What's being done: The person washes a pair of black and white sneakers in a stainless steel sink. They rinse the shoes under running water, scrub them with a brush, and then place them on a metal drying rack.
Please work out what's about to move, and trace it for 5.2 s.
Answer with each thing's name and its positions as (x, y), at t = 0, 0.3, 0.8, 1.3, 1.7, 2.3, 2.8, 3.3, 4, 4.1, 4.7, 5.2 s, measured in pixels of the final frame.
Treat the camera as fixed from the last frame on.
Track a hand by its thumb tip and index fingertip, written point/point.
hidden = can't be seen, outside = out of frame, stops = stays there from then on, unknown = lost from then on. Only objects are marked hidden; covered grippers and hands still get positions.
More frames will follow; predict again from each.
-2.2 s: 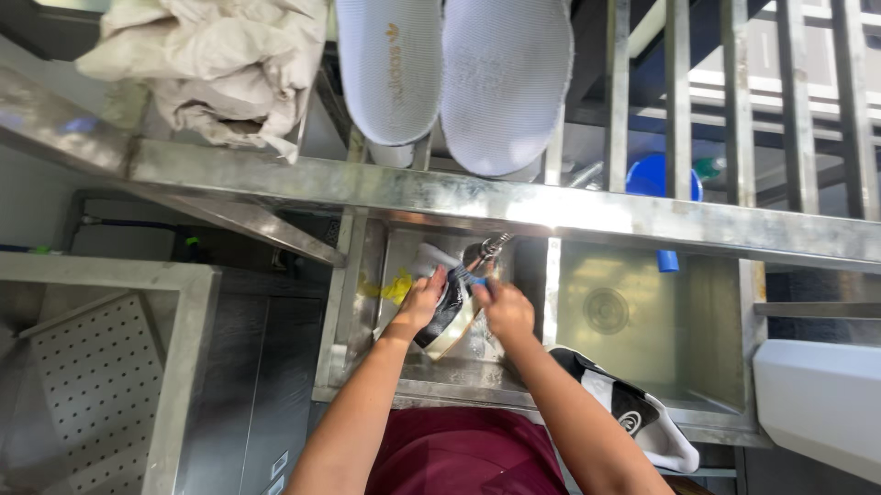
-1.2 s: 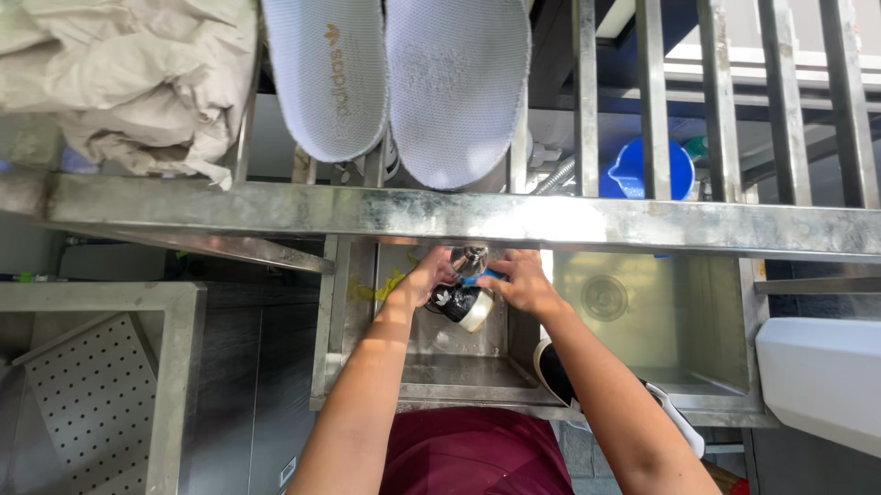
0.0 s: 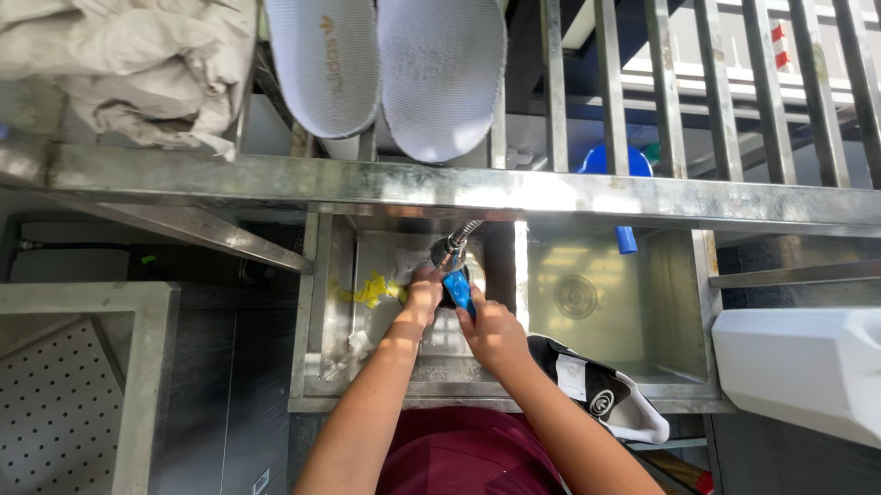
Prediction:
black and white sneaker: (452, 282) (447, 310) (439, 299) (445, 294) (466, 280) (462, 268) (442, 262) (422, 264) (430, 294) (424, 292) (419, 281) (420, 295)
blue and red scrub brush: (460, 292) (457, 301) (438, 300) (465, 272) (483, 254) (474, 266) (466, 279) (441, 281) (463, 289) (445, 294) (413, 307) (472, 268)
left hand: (446, 269)/(450, 270) (439, 267)/(441, 283) (429, 252)/(441, 273) (428, 243)/(442, 275) (450, 276)/(453, 256) (463, 281)/(459, 258) (422, 255)/(422, 255) (426, 254)/(397, 245) (419, 266)/(392, 277) (412, 265)/(391, 279) (390, 268)/(382, 277) (389, 286)/(373, 294)
right hand: (457, 307)/(470, 280) (465, 315)/(454, 287) (456, 307)/(445, 282) (460, 289)/(463, 270) (479, 267)/(487, 245) (469, 277)/(482, 249) (458, 288)/(475, 264) (443, 301)/(455, 280) (452, 293)/(461, 278) (441, 304)/(450, 283) (417, 316)/(424, 290) (467, 274)/(477, 254)

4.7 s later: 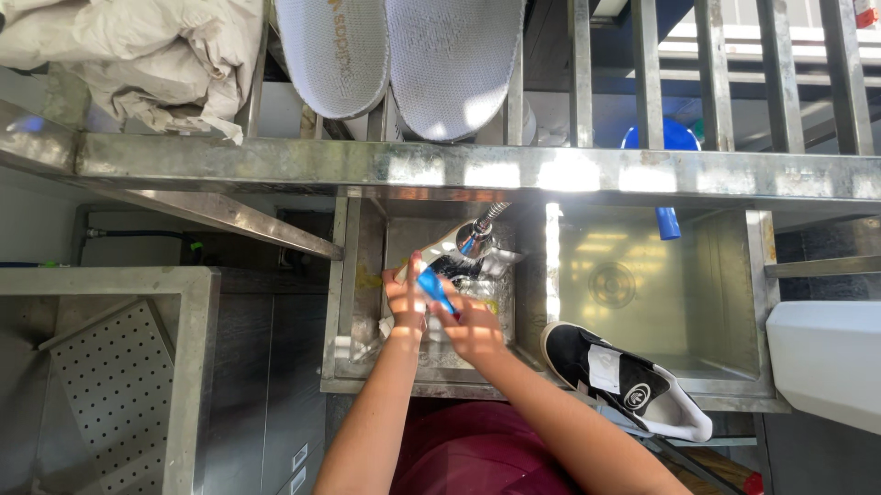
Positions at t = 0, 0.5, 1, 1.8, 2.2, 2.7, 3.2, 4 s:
black and white sneaker: (443, 264) (444, 278) (423, 288) (428, 289) (438, 278) (420, 292) (439, 276) (443, 279)
blue and red scrub brush: (436, 290) (497, 253) (457, 265) (521, 232) (496, 239) (490, 261) (472, 273) (474, 256)
left hand: (414, 250)/(406, 259) (413, 268)/(397, 277) (390, 274)/(389, 284) (364, 290)/(395, 296) (384, 302)/(410, 302) (483, 283)/(453, 244) (417, 246)/(458, 244) (422, 255)/(462, 255)
right hand: (440, 299)/(448, 273) (492, 258)/(503, 239) (456, 281)/(463, 264) (493, 254)/(516, 248) (480, 257)/(481, 246) (472, 273)/(475, 268) (468, 280)/(476, 267) (462, 269)/(466, 264)

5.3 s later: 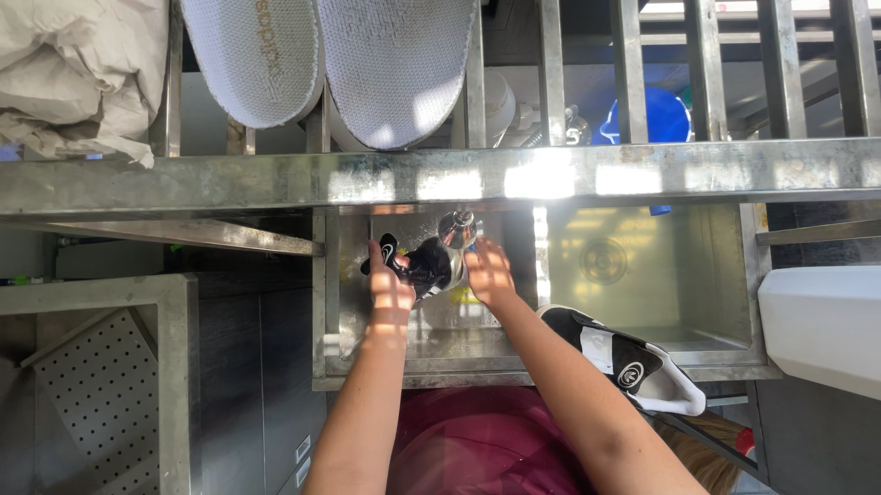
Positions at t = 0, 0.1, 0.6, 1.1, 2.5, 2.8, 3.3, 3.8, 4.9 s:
black and white sneaker: (424, 267) (423, 264) (451, 280) (456, 277) (454, 270) (462, 269) (469, 264) (394, 283) (391, 274)
black and white sneaker: (619, 360) (619, 360) (619, 360) (619, 360) (619, 360) (619, 360) (619, 360) (613, 354) (421, 250)
left hand: (369, 242)/(389, 251) (373, 243)/(397, 248) (441, 261)/(440, 267) (473, 283)/(469, 251) (448, 234)/(435, 237) (452, 261)/(457, 256) (469, 276)/(462, 251) (410, 335)/(412, 297) (424, 249)/(432, 250)
right hand: (469, 262)/(479, 240) (450, 262)/(463, 242) (468, 247)/(482, 241) (477, 229)/(492, 229) (459, 249)/(457, 240) (488, 242)/(466, 244) (499, 243)/(471, 252) (646, 339)/(643, 323) (472, 272)/(498, 270)

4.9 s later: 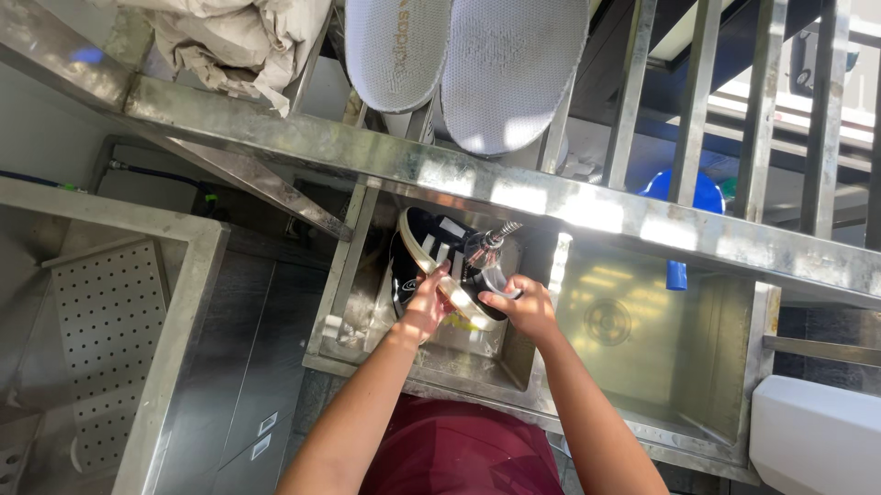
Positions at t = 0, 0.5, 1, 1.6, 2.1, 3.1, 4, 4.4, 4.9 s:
black and white sneaker: (447, 264) (445, 252) (435, 253) (533, 310) (533, 312) (472, 300) (442, 273) (437, 290) (466, 300)
blue and red scrub brush: (453, 295) (453, 295) (453, 295) hidden hidden hidden hidden (504, 288) (488, 270)
left hand: (446, 265)/(453, 268) (458, 251)/(446, 243) (448, 255)/(430, 241) (465, 248)/(471, 244) (508, 291)/(492, 280) (471, 275)/(464, 277) (434, 298)/(434, 270) (438, 273)/(442, 269) (452, 266)/(457, 260)
right hand: (487, 300)/(510, 305) (501, 249)/(488, 248) (502, 261)/(483, 263) (588, 340)/(589, 320) (554, 343)/(572, 314) (463, 332)/(478, 297) (428, 293)/(426, 290) (505, 305)/(515, 299) (496, 287)/(501, 274)

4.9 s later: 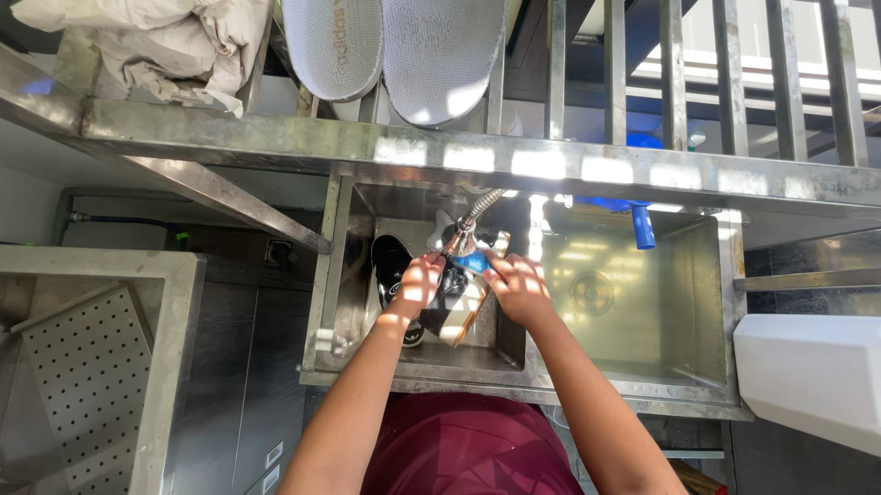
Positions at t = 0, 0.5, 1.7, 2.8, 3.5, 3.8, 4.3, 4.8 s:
black and white sneaker: (458, 297) (448, 296) (467, 285) (467, 263) (464, 258) (476, 259) (479, 261) (462, 275)
blue and red scrub brush: (474, 263) (453, 289) (491, 256) (473, 277) (465, 277) (484, 276) (514, 294) (501, 283)
left hand: (438, 267)/(443, 260) (452, 253)/(458, 255) (449, 257)/(459, 251) (445, 249)/(451, 252) (445, 253)/(457, 252) (462, 256)/(471, 255) (479, 264)/(466, 245) (449, 279)/(450, 275)
right hand: (485, 278)/(487, 265) (464, 303)/(466, 279) (480, 269)/(492, 249) (467, 295)/(482, 294) (461, 292)/(476, 272) (475, 285)/(491, 256) (517, 281)/(507, 270) (489, 277)/(489, 275)

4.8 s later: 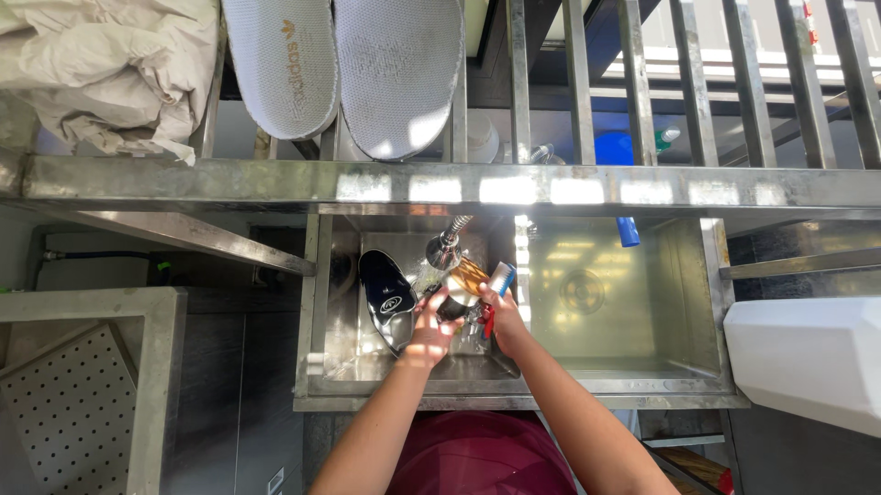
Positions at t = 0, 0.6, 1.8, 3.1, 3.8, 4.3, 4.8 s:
black and white sneaker: (457, 286) (458, 289) (426, 301) (422, 318) (431, 315) (418, 306) (431, 319)
blue and red scrub brush: (497, 293) (489, 282) (495, 251) (468, 276) (495, 277) (473, 250) (477, 270)
left hand: (444, 291)/(446, 287) (455, 288)/(434, 270) (378, 319)/(369, 316) (364, 331)/(384, 328) (370, 328)/(407, 335) (388, 353)/(384, 325) (402, 342)/(403, 317)
right hand: (485, 287)/(485, 284) (477, 293)/(486, 279) (489, 256)/(500, 242) (486, 262)/(481, 266) (487, 257)/(478, 264) (467, 259)/(466, 246) (466, 276)/(480, 259)

